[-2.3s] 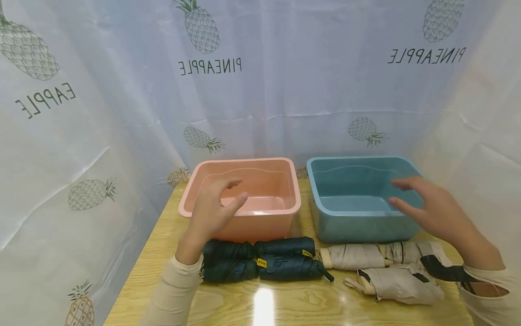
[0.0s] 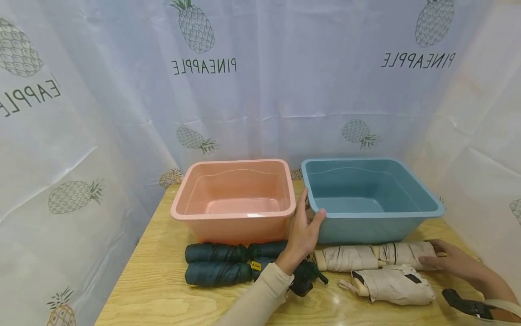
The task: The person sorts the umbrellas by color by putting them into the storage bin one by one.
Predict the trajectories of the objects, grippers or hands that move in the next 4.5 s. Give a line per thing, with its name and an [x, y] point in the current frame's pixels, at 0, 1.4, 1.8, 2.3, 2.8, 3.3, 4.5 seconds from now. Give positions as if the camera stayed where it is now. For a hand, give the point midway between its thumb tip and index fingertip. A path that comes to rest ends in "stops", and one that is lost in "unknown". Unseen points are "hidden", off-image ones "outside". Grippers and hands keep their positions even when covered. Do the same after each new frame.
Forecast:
beige folded umbrella: [406, 254] [413, 255] [414, 252] [416, 250] [425, 245] [427, 234] [388, 171]
right hand: [430, 250] [439, 244] [438, 244] [432, 238] [448, 230] [454, 219] [405, 155]

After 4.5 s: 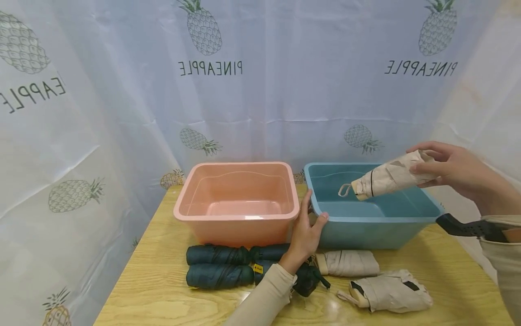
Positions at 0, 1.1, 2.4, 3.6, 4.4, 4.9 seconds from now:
beige folded umbrella: [393, 176] [353, 182] [345, 192] [342, 210] stops
right hand: [409, 160] [360, 169] [358, 181] [370, 178] [385, 251] [370, 259]

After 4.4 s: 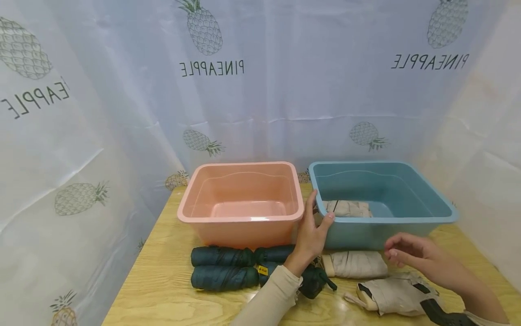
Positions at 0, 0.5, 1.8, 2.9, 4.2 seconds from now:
beige folded umbrella: [355, 264] [355, 264] [355, 265] [356, 265] [383, 260]
right hand: [393, 253] [378, 261] [375, 268] [376, 263] [405, 250]

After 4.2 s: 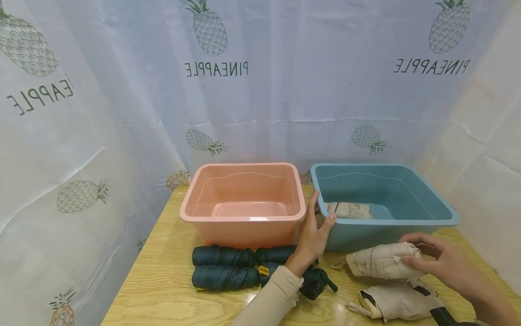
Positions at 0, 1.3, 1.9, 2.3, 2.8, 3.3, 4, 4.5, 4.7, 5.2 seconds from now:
beige folded umbrella: [384, 261] [417, 201] [395, 176] [377, 172] [357, 176] [344, 182] [342, 187] [343, 190] [343, 193] [345, 199]
right hand: [406, 251] [443, 184] [411, 158] [388, 155] [365, 160] [350, 169] [348, 177] [353, 180] [358, 181] [365, 173]

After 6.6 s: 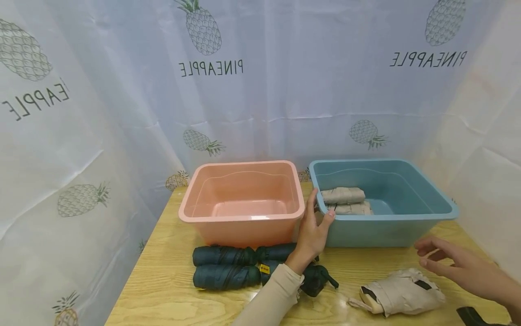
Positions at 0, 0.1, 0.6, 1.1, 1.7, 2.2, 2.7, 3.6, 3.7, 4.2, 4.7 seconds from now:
loosely wrapped beige umbrella with black patch: [401, 293] [401, 293] [401, 293] [399, 293] [398, 291] [397, 276] [397, 271] [406, 257] [408, 255] [418, 239] [421, 216]
right hand: [421, 256] [423, 262] [421, 279] [419, 277] [417, 277] [417, 261] [415, 252] [431, 241] [435, 238] [441, 222] [448, 198]

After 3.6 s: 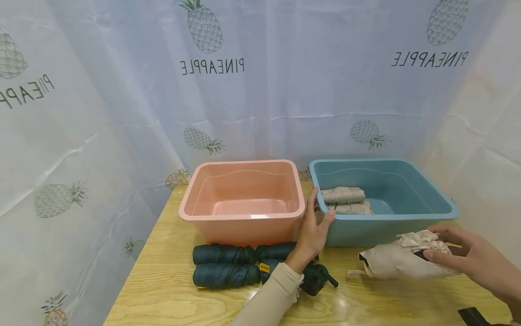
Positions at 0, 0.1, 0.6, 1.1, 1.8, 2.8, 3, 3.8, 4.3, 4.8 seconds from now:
loosely wrapped beige umbrella with black patch: [407, 257] [409, 255] [419, 239] [423, 215] [395, 178] [346, 176] [343, 178] [345, 182] [347, 187] [347, 187]
right hand: [432, 241] [435, 238] [443, 222] [449, 199] [413, 162] [355, 161] [351, 162] [357, 169] [359, 170] [361, 167]

